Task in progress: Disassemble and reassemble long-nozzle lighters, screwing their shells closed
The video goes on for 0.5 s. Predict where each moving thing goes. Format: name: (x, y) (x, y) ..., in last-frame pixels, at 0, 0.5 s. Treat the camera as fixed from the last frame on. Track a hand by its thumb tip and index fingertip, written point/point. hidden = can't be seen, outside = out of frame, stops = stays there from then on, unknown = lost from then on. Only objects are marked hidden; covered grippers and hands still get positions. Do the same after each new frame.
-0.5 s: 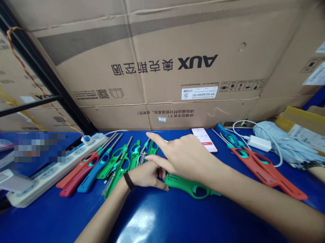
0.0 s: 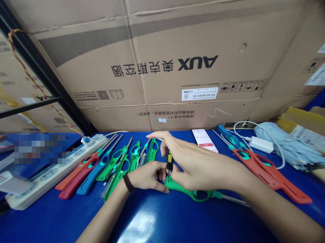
right hand: (173, 168)/(150, 137) (162, 148)/(152, 124)

